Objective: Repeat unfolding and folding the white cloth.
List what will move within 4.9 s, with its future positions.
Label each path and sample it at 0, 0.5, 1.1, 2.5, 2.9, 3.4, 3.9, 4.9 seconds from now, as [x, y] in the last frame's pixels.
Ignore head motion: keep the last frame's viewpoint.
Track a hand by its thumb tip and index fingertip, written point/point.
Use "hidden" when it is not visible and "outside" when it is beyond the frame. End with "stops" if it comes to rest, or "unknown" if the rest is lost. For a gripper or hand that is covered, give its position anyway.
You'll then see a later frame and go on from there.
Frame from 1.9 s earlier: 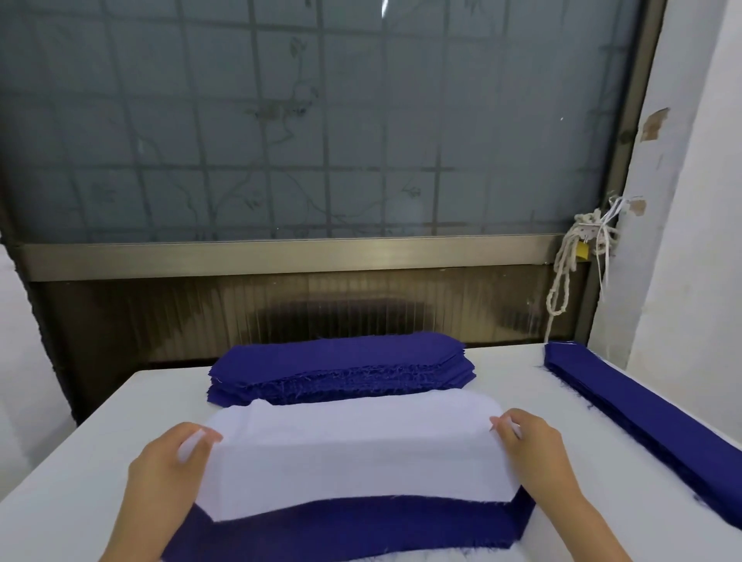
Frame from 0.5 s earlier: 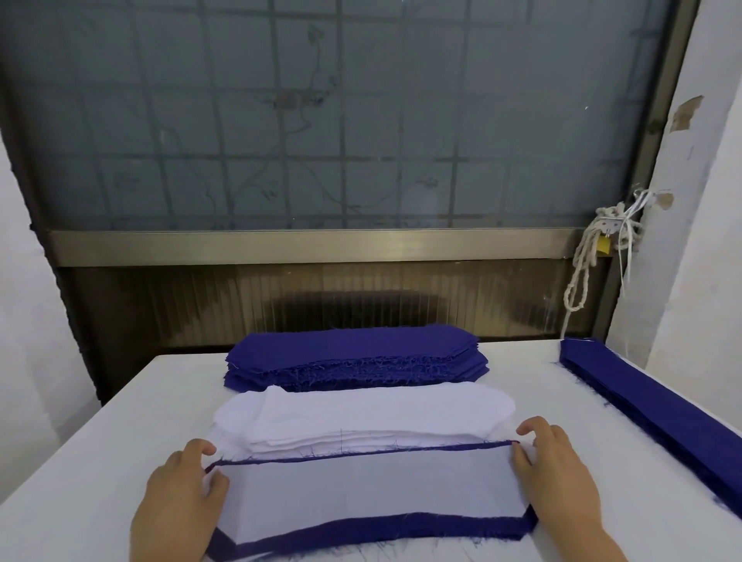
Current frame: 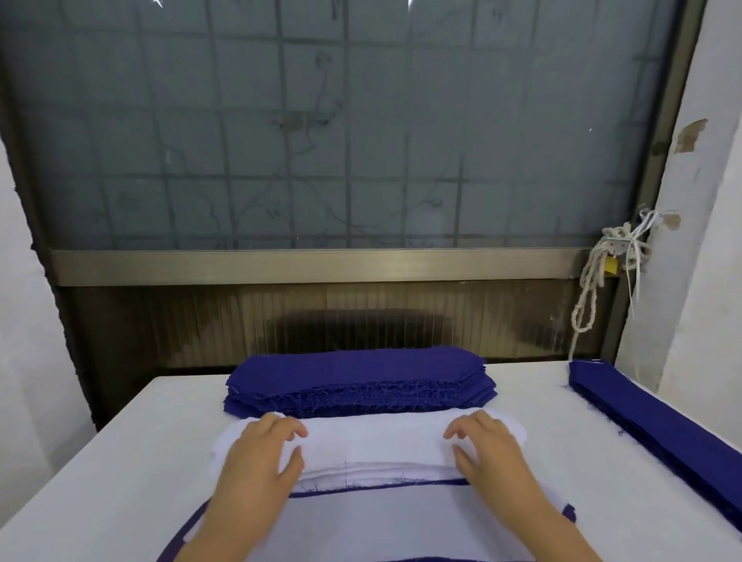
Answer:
left hand: [304, 444]/[311, 431] [361, 422]/[365, 407] [359, 421]/[358, 400] [370, 454]/[358, 437] [357, 431]/[349, 425] [355, 436]/[353, 422] [356, 416]/[344, 426] [259, 416]/[257, 422]
right hand: [451, 443]/[441, 436] [366, 424]/[363, 417] [369, 428]/[363, 407] [367, 422]/[352, 401] [363, 426]/[369, 418] [364, 458]/[371, 444] [356, 455]/[365, 435] [454, 402]/[468, 412]

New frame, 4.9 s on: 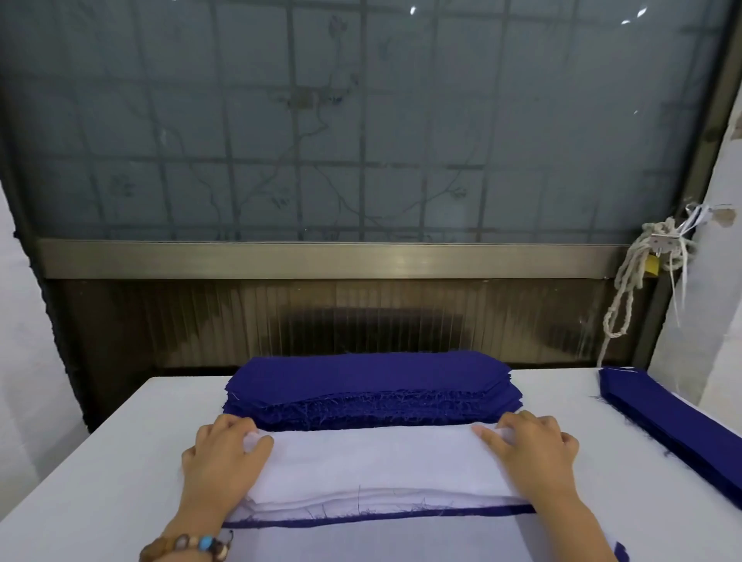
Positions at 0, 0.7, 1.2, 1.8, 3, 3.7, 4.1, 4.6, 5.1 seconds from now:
white cloth piece: [373, 460] [376, 459] [377, 442] [379, 541] [383, 546] [384, 543] [385, 546] [446, 534] [446, 534]
left hand: [261, 428]/[258, 434] [252, 410]/[246, 424] [239, 393]/[237, 408] [220, 496]/[210, 520] [198, 529]/[201, 540] [183, 520]/[182, 533] [267, 533]/outside [267, 507]/[245, 534] [344, 363]/[345, 345]
right hand: [479, 417]/[494, 428] [502, 412]/[518, 429] [508, 392]/[528, 409] [539, 476]/[560, 500] [571, 492]/[575, 493] [598, 499]/[587, 489] [508, 509]/[546, 543] [490, 492]/[529, 524] [369, 373]/[360, 362]

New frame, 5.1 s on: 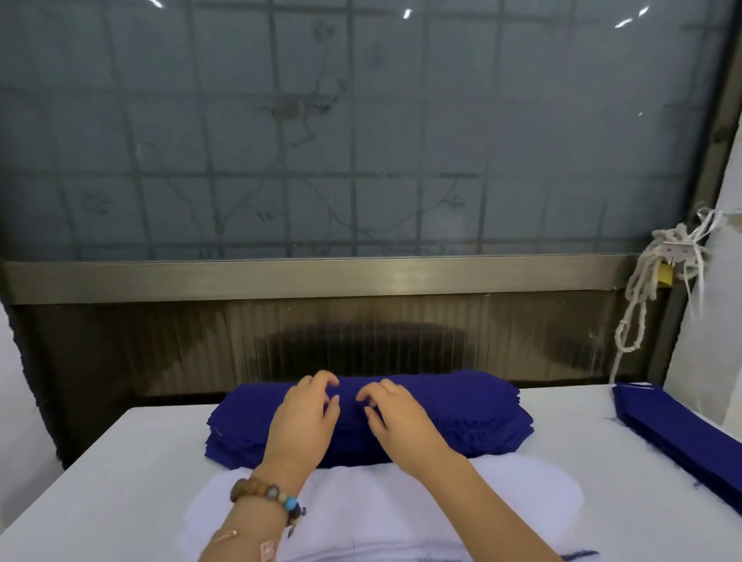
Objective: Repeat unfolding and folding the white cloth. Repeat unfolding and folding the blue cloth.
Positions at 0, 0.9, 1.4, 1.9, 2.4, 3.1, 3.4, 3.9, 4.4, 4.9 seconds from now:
white cloth piece: [380, 504] [380, 504] [380, 504] [380, 504] [380, 504] [380, 504] [380, 504] [380, 504] [396, 495] outside
blue cloth piece: [359, 402] [359, 402] [347, 403] [342, 403] [339, 404] [349, 402] [355, 400] [365, 399] [375, 377] [389, 473]
left hand: [337, 391]/[338, 370] [322, 386]/[316, 374] [324, 387]/[328, 377] [320, 379]/[323, 384] [322, 388]/[319, 385] [310, 388]/[295, 382] [283, 391]/[266, 388] [251, 392]/[231, 398] [244, 355]/[236, 352] [230, 433]/[220, 449]
right hand: [364, 401]/[354, 389] [350, 380]/[354, 358] [349, 383]/[353, 358] [351, 388]/[356, 357] [350, 388]/[357, 382] [364, 388]/[371, 381] [419, 393]/[423, 393] [489, 388]/[499, 390] [512, 369]/[506, 361] [570, 448]/[560, 446]

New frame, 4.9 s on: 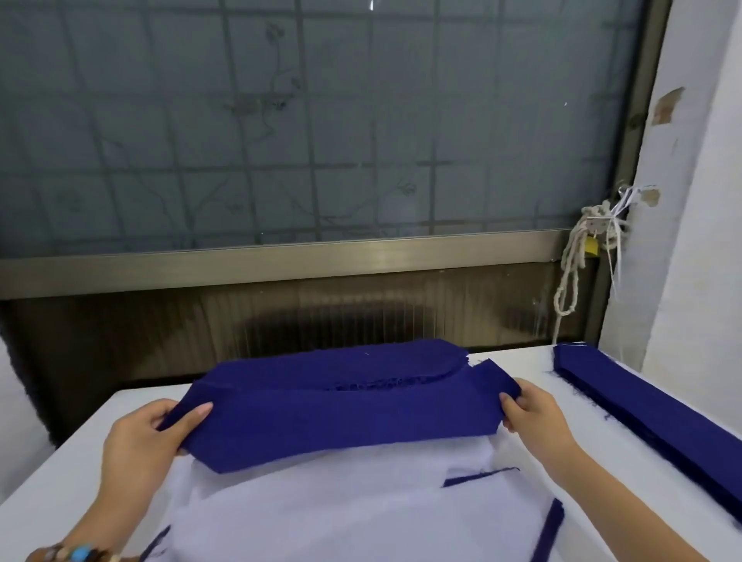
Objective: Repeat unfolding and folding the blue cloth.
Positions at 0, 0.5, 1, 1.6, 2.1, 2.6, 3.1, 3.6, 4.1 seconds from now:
white cloth piece: [348, 525] [321, 561] outside outside outside outside outside outside [326, 493]
blue cloth piece: [345, 419] [349, 471] [340, 490] [341, 489] [346, 506] [347, 529] [348, 548] [350, 545] [352, 551]
left hand: [208, 399]/[201, 413] [197, 443]/[193, 452] [178, 472]/[188, 474] [174, 492]/[193, 504] [175, 489]/[188, 490] [156, 510]/[132, 550] [169, 537]/outside [174, 532]/[156, 554] [176, 535]/outside
right hand: [503, 394]/[494, 392] [525, 454]/[512, 452] [493, 446]/[506, 467] [484, 441]/[487, 460] [516, 462]/[511, 482] [520, 478]/[521, 496] [520, 483]/[525, 489] [427, 453]/[407, 424] [356, 473]/[363, 459]

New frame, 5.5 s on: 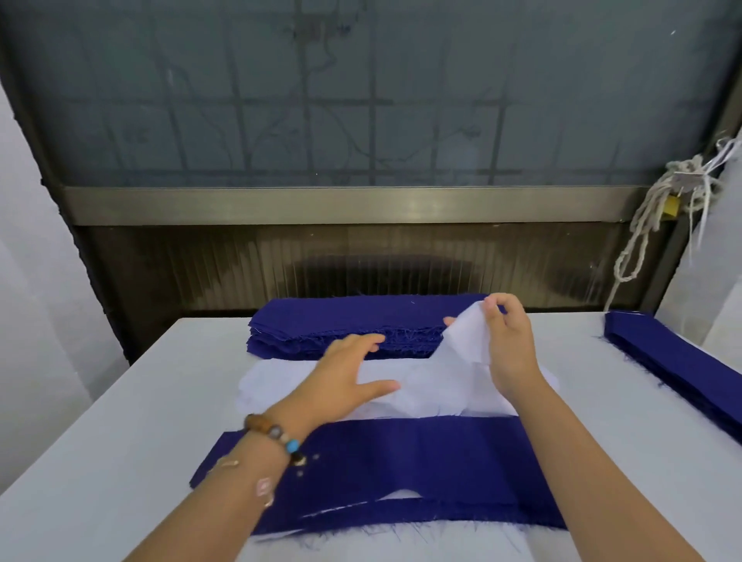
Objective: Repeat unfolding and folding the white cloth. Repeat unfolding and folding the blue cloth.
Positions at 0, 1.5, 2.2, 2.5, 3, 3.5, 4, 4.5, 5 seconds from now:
white cloth piece: [431, 382] [392, 387] [390, 380] stops
blue cloth piece: [388, 459] [388, 459] [390, 456] [398, 428] [398, 471] [396, 467] [395, 466] [414, 451] [414, 451]
left hand: [397, 381]/[387, 335] [244, 397]/[226, 408] [243, 441]/[241, 440] [225, 401]/[241, 402] [236, 437]/[236, 441] [227, 440]/[243, 434] [221, 445]/[233, 443] [264, 369]/[272, 351] [362, 293]/[357, 289]
right hand: [486, 299]/[482, 300] [544, 388]/[552, 403] [543, 425]/[553, 422] [586, 387]/[578, 390] [559, 420]/[572, 435] [561, 421]/[575, 435] [572, 420]/[577, 418] [499, 364]/[488, 357] [382, 307]/[383, 293]

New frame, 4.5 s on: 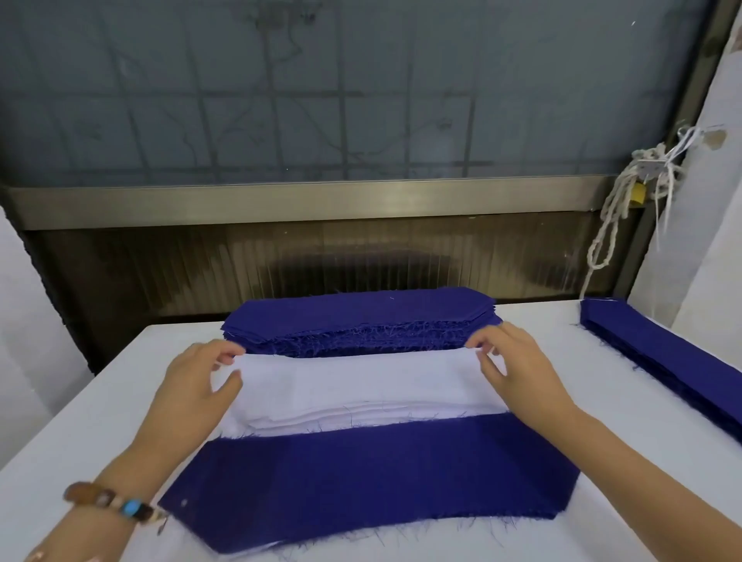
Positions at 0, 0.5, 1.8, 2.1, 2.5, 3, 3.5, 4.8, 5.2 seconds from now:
blue cloth piece: [358, 309] [358, 309] [353, 314] [353, 312] [354, 312] [353, 307] [359, 307] [381, 432] [373, 467]
left hand: [236, 374]/[244, 354] [339, 290]/[334, 286] [341, 297]/[325, 296] [335, 297]/[325, 293] [337, 297]/[336, 296] [286, 299]/[282, 301] [260, 316]/[247, 316] [224, 417]/[215, 433] [210, 446]/[227, 417]
right hand: [478, 355]/[467, 349] [360, 304]/[361, 290] [358, 301]/[364, 303] [360, 300]/[364, 279] [360, 299]/[366, 293] [410, 298]/[412, 289] [465, 300]/[475, 300] [553, 404]/[547, 403] [544, 427]/[533, 422]

